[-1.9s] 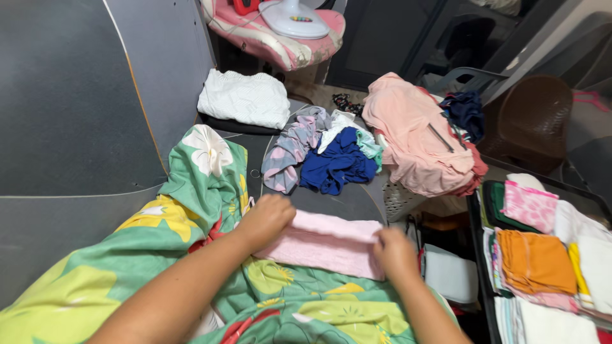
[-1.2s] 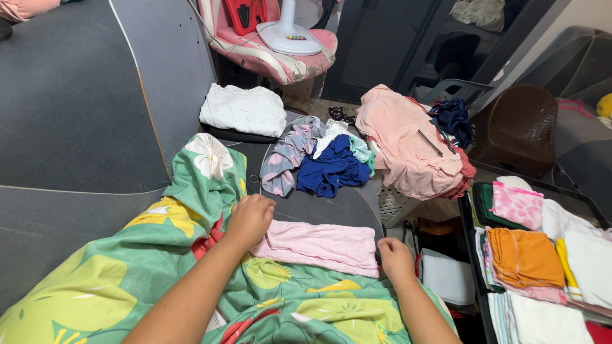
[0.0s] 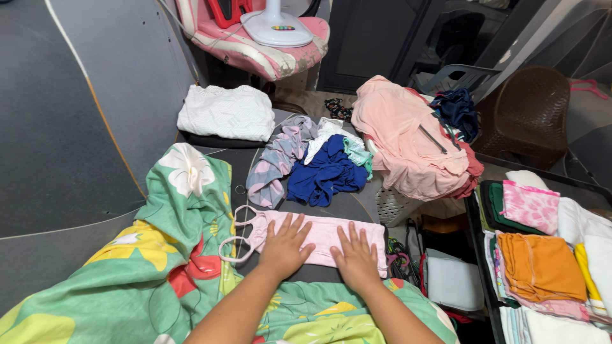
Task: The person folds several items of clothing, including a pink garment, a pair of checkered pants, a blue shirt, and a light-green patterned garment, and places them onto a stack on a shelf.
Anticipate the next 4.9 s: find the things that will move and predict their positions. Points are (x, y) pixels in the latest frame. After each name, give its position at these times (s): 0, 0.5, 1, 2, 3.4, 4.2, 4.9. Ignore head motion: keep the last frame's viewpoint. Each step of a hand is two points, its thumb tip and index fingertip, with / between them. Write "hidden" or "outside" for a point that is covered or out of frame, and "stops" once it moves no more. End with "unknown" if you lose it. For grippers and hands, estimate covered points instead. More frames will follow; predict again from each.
light pink camisole: (321, 241) (310, 242) (307, 242) (326, 248) (303, 237) (302, 236) (334, 235)
left hand: (314, 246)/(311, 223) (267, 249)/(259, 209) (225, 234)/(230, 227) (292, 220)/(292, 205) (287, 221)/(277, 215) (285, 238)/(284, 218) (331, 235)/(331, 200)

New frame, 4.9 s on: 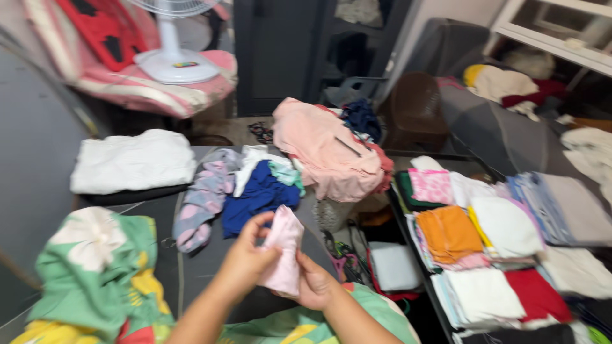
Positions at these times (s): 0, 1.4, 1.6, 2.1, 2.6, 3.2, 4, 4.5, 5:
light pink camisole: (284, 250) (431, 174) (428, 176) (422, 177) (430, 167) (426, 172) (436, 183) stops
pink and grey checkered pants: (207, 197) (207, 197) (207, 197) (207, 197) (207, 197) (207, 197) (207, 197) (216, 182) (228, 237)
left hand: (280, 251)/(272, 218) (265, 258)/(258, 238) (264, 260)/(258, 239) (265, 260)/(258, 240) (265, 259)/(259, 237) (266, 258)/(260, 236) (275, 255)/(267, 234) (200, 206)/(194, 208) (219, 178)/(213, 155)
right hand: (297, 252)/(272, 251) (437, 187)/(437, 182) (433, 187)/(440, 184) (434, 177)/(447, 180) (443, 168)/(443, 168) (431, 166)/(447, 153) (294, 249)/(309, 227) (302, 265)/(312, 243) (258, 256)/(277, 215)

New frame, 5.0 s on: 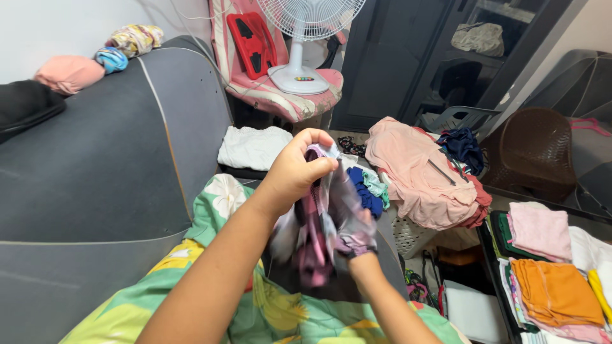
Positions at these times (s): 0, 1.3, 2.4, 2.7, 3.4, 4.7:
pink and grey checkered pants: (323, 215) (316, 275) (325, 259) (333, 262) (337, 272) (332, 256)
left hand: (335, 162)/(333, 145) (266, 248)/(266, 236) (278, 199)/(277, 199) (323, 218)/(321, 200) (345, 237)/(344, 217) (294, 248)/(300, 247)
right hand: (337, 244)/(359, 215) (363, 254)/(372, 249) (405, 226)/(402, 222) (386, 236)/(376, 228) (356, 242)/(350, 229) (375, 255)/(374, 251)

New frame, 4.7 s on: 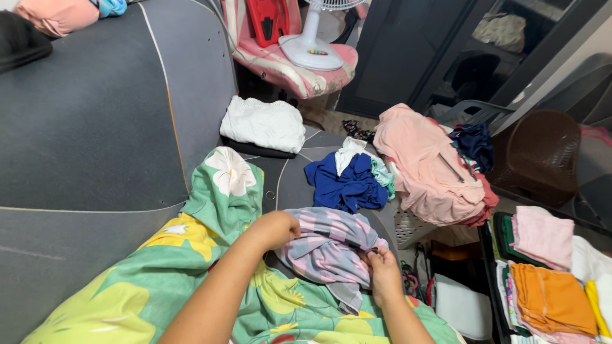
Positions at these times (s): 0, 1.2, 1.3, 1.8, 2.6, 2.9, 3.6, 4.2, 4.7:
pink and grey checkered pants: (328, 248) (324, 250) (323, 248) (323, 251) (327, 250) (324, 252) (330, 255) (447, 191) (394, 242)
left hand: (291, 236)/(296, 235) (274, 212)/(276, 211) (271, 213)/(270, 211) (278, 234)/(284, 231) (269, 227)/(270, 228) (266, 239)/(267, 238) (268, 238)/(267, 235) (371, 108)/(363, 107) (328, 121)/(335, 97)
right hand: (371, 252)/(370, 248) (369, 252)/(369, 249) (369, 252)/(369, 249) (368, 252)/(368, 249) (368, 252)/(367, 249) (367, 254)/(367, 251) (388, 242)/(385, 237) outside (521, 154)/(513, 150)

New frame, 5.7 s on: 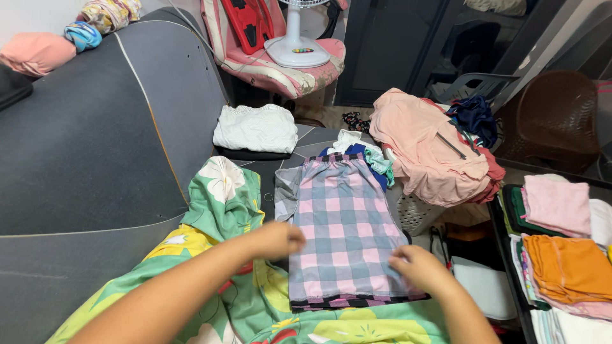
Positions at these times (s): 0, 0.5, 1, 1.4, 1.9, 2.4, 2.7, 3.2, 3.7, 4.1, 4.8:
pink and grey checkered pants: (344, 234) (342, 226) (345, 220) (338, 226) (339, 225) (342, 225) (341, 219) (340, 230) (344, 228) (350, 230) (352, 231)
left hand: (300, 249)/(302, 244) (306, 194)/(293, 181) (327, 184)/(313, 183) (297, 167)/(300, 176) (322, 149)/(316, 154) (329, 176)/(319, 169) (389, 203)/(383, 193) (283, 193)/(264, 190) (338, 218)/(329, 200) (363, 208)/(361, 199) (379, 170)/(365, 162)
right hand: (391, 263)/(394, 260) (366, 244)/(360, 246) (364, 243)/(358, 248) (362, 242)/(355, 247) stops

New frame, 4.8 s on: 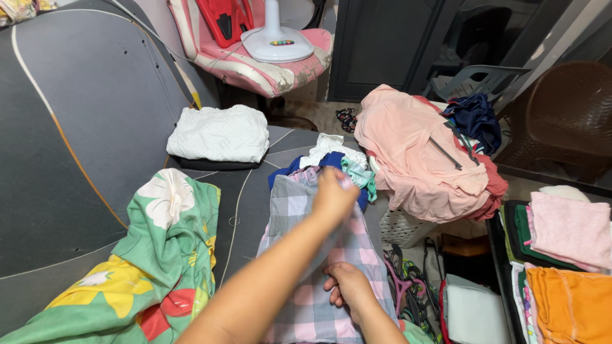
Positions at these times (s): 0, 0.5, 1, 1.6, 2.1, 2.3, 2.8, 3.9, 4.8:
pink and grey checkered pants: (323, 258) (310, 254) (312, 257) (320, 249) (345, 301) (330, 277) (316, 286) (315, 284) (254, 292)
left hand: (354, 189)/(339, 178) (257, 172)/(245, 162) (268, 302)/(266, 265) (256, 268)/(281, 250) (186, 127)/(205, 137) (189, 108)/(209, 118) (183, 314)/(183, 318) (261, 272)/(269, 256) (235, 303)/(239, 284)
right hand: (333, 269)/(325, 272) (333, 269)/(326, 272) (344, 271)/(343, 271) (403, 283)/(408, 277) (537, 173)/(543, 158) (503, 138)/(492, 139) (514, 338)/(474, 319) (372, 282)/(369, 271) (320, 303)/(317, 289)

